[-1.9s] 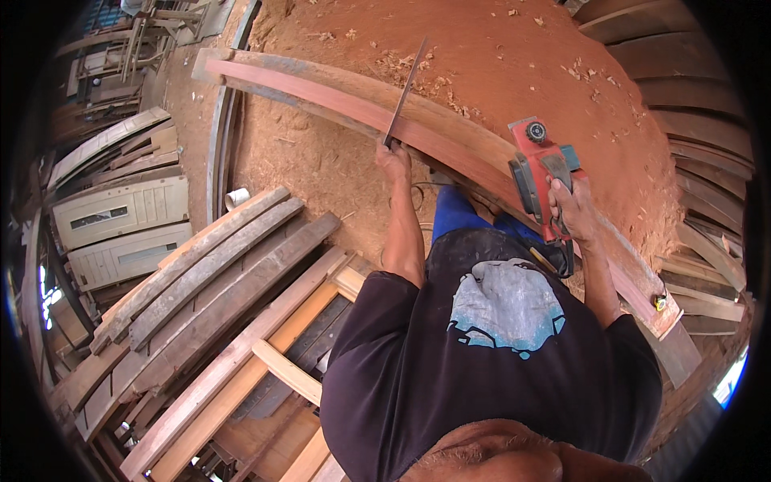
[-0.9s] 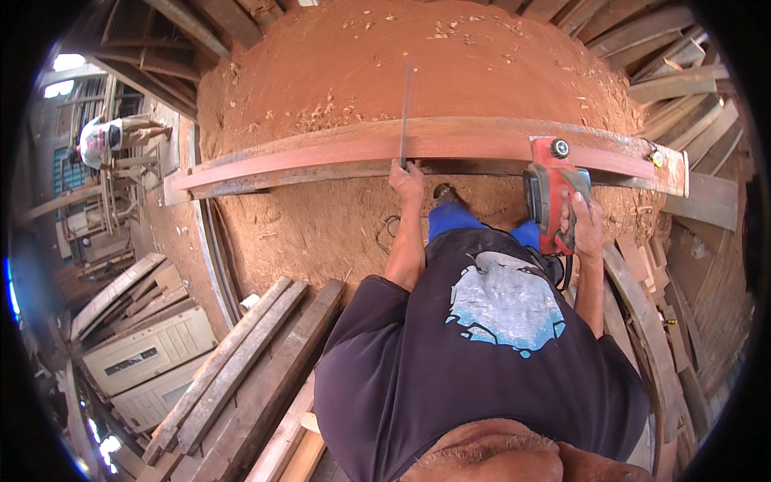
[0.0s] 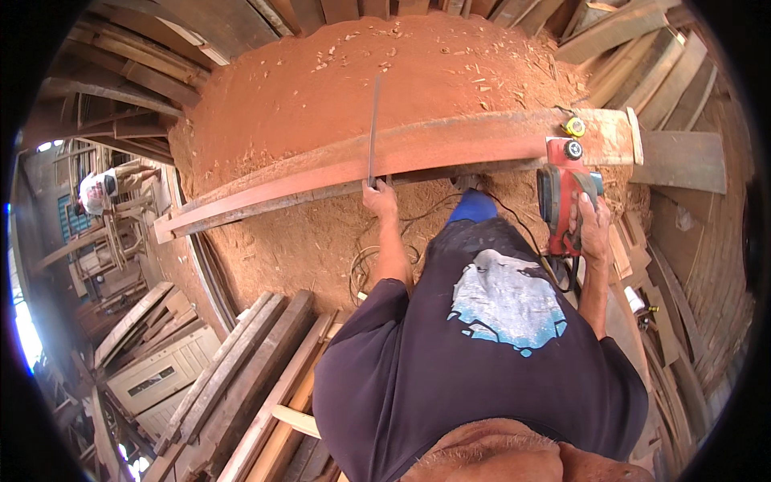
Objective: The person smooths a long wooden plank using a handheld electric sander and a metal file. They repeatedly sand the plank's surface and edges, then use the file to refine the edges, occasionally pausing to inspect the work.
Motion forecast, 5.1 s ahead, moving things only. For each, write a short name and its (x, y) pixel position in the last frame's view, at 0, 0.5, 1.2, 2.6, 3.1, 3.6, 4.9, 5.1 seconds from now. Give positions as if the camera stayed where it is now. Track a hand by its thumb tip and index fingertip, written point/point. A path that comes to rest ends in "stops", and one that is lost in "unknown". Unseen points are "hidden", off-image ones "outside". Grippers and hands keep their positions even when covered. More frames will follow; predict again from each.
red electric hand planer: (566, 196) (525, 126) (563, 140) (313, 189) (269, 195) (234, 204) (191, 218) (186, 219)
metal try square: (372, 135) (366, 144) hidden (431, 270) (397, 271) (359, 281) (290, 274) (279, 271)
left hand: (377, 180)/(371, 179) (382, 182)/(378, 182) (501, 224)/(491, 228) (452, 254)/(449, 257) (408, 261)/(408, 266) (370, 267)/(372, 271) (296, 261)/(299, 264) (284, 259)/(286, 262)
right hand: (584, 190)/(577, 205) (535, 121)/(545, 138) (585, 147)/(587, 144) (299, 191)/(324, 182) (256, 196)/(278, 190) (221, 209)/(240, 201) (182, 221)/(195, 215) (178, 224)/(189, 217)

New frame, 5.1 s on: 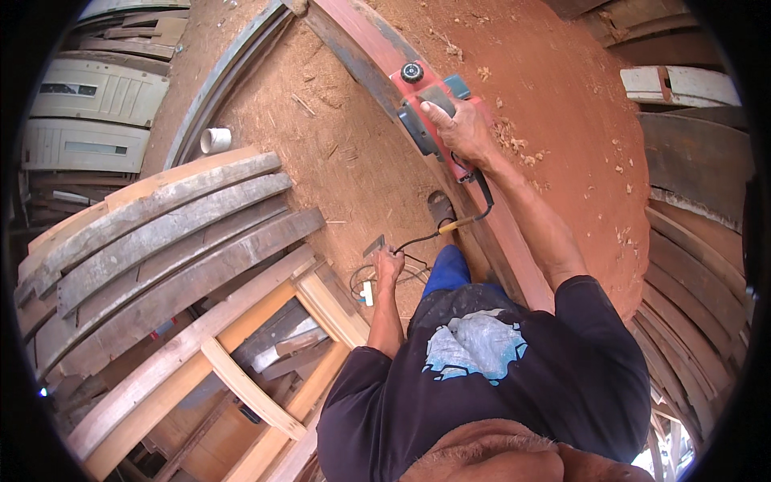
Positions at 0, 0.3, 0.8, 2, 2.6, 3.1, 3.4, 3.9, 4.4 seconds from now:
red electric hand planer: (436, 117) (396, 72) (343, 17) (418, 33) (551, 176) (557, 204) (560, 205) (561, 219) (540, 237)
metal try square: (375, 246) (366, 203) (352, 106) (358, 102) (340, 80) (435, 76) (434, 76) (455, 96) (454, 100)
left hand: (399, 251)/(394, 251) (392, 206)/(387, 203) (376, 83)/(360, 87) (379, 87)/(361, 88) (336, 133)/(333, 130) (396, 110)/(396, 105) (398, 109)/(398, 106) (412, 131)/(413, 127) (421, 141)/(421, 137)
right hand: (425, 104)/(433, 112) (381, 58)/(397, 72) (327, 1)/(352, 21) (445, 11)/(433, 32) (580, 169)/(561, 172) (582, 208)/(564, 207) (580, 210)/(563, 210) (576, 240)/(558, 234) (556, 257)/(542, 256)

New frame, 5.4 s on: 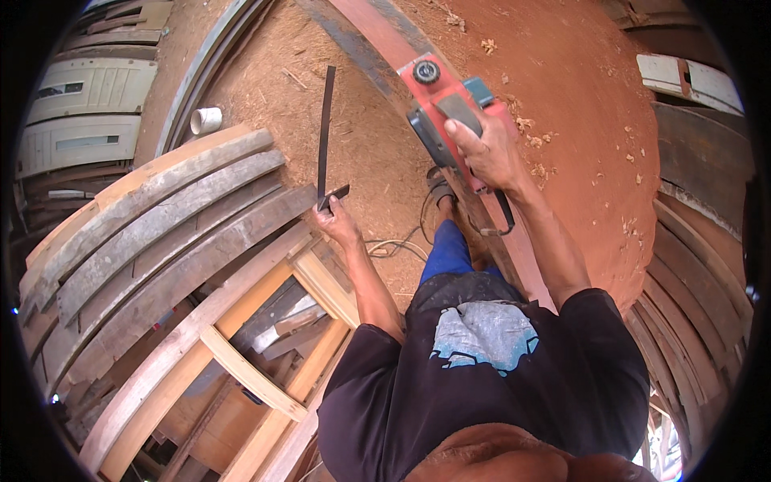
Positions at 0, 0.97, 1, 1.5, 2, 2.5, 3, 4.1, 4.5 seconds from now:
red electric hand planer: (452, 118) (504, 108) (516, 119) (562, 196) (564, 228) (568, 308) (541, 289) (570, 262) (580, 326)
metal try square: (325, 139) (395, 56) (401, 46) (404, 18) (460, 98) (489, 128) (407, 170) (495, 177) (516, 170)
left hand: (330, 196)/(327, 195) (358, 109)/(356, 106) (360, 96)/(358, 93) (365, 48)/(365, 45) (423, 136)/(421, 132) (451, 162)/(448, 158) (398, 230)/(396, 228) (449, 217)/(449, 215) (474, 206)/(476, 201)
right hand: (451, 124)/(456, 121) (522, 85)/(506, 98) (535, 103)/(520, 114) (587, 199)/(570, 199) (587, 241)/(568, 232) (574, 331)/(562, 312) (543, 316)/(540, 292) (588, 263)/(571, 257) (589, 342)/(577, 332)

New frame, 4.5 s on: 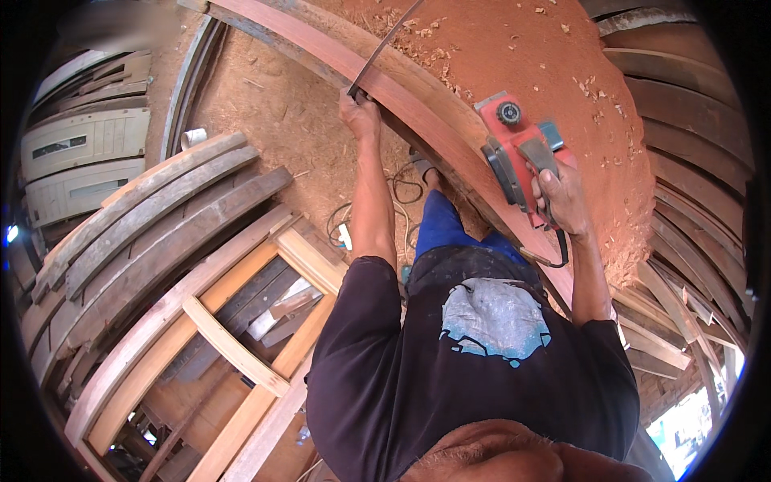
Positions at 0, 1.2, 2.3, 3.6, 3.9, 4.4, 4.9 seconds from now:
red electric hand planer: (522, 157) (433, 122) (543, 151) (592, 268) (582, 275) (575, 283) (555, 268)
metal try square: (383, 45) (340, 151) (386, 46) (473, 118) (472, 122) (472, 124) (408, 162)
left hand: (359, 92)/(359, 86) (341, 204)/(339, 200) (354, 90)/(354, 86) (444, 168)/(443, 161) (447, 167)/(445, 159) (444, 166)/(444, 158) (420, 214)/(418, 212)
right hand: (543, 168)/(533, 178) (431, 129)/(435, 122) (565, 141)/(553, 150) (602, 288)/(590, 281) (592, 296)/(583, 287) (585, 304)/(578, 292) (564, 293)/(560, 271)

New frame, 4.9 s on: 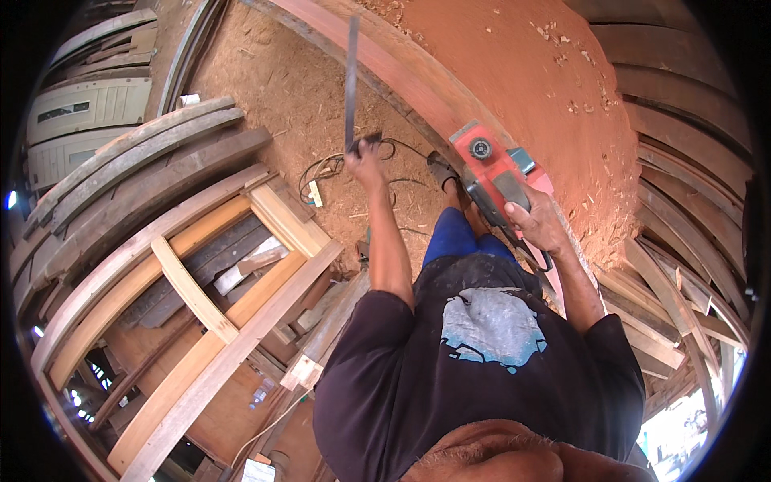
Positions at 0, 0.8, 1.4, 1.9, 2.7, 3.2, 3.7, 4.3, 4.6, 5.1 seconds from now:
red electric hand planer: (498, 181) (378, 57) (344, 7) (544, 140) (597, 275) (606, 302) (608, 344) (588, 322) (599, 327) (599, 327)
metal try square: (351, 90) (342, 143) (322, 146) (416, 104) (506, 142) (495, 134) (399, 170) (461, 257) (484, 265) (452, 286)
long reddish wooden plank: (410, 90) (410, 90) (410, 90) (410, 90) (410, 90) (410, 90) (410, 90) (410, 90) (410, 90) (463, 116)
left hand: (363, 141)/(360, 139) (346, 191)/(346, 190) (331, 196)/(332, 195) (387, 158)/(384, 155) (469, 187)/(468, 181) (463, 179)/(458, 174) (414, 204)/(411, 199) (462, 235)/(469, 244) (481, 259)/(485, 267) (460, 281)/(460, 282)
right hand: (508, 205)/(509, 191) (368, 54)/(386, 52) outside (564, 122)/(554, 137) (604, 283)/(593, 286) (620, 309)/(607, 312) (603, 353)/(608, 344) (588, 341)/(597, 328) (575, 306)/(594, 279) (560, 283)/(574, 260)

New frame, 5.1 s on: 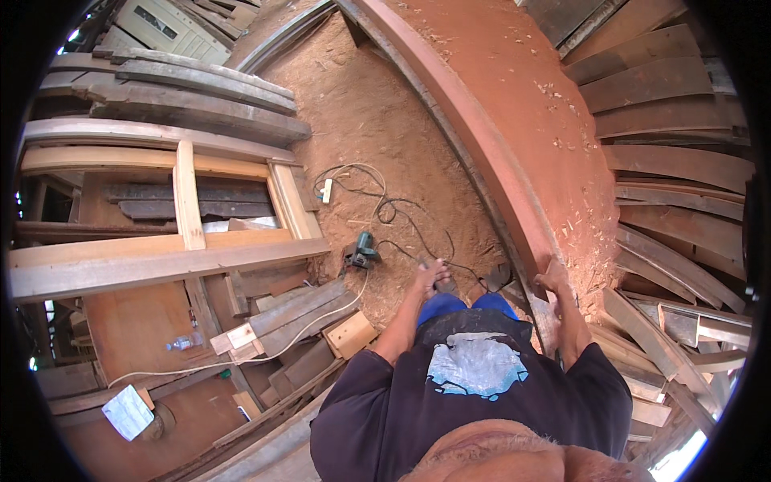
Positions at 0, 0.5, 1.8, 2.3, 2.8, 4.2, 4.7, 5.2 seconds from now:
metal try square: (430, 265) (454, 250) hidden hidden hidden (431, 242) (425, 262) (439, 239)
long reddish wooden plank: (470, 120) (439, 152) (413, 155) (413, 147) (418, 153) (492, 165) (478, 153) (474, 150)
left hand: (439, 258)/(438, 264) (468, 240)/(484, 235) (331, 212)/(391, 159) (334, 213)/(399, 158) (332, 221)/(401, 164) (436, 245)/(440, 248) (434, 260)/(434, 264) (455, 261)/(452, 248)
right hand: (538, 279)/(552, 260) (512, 306)/(513, 286) (406, 463)/(473, 419) (404, 460)/(501, 368) (414, 463)/(477, 395) (528, 294)/(547, 275) (528, 281)/(544, 267) (567, 286)/(569, 288)

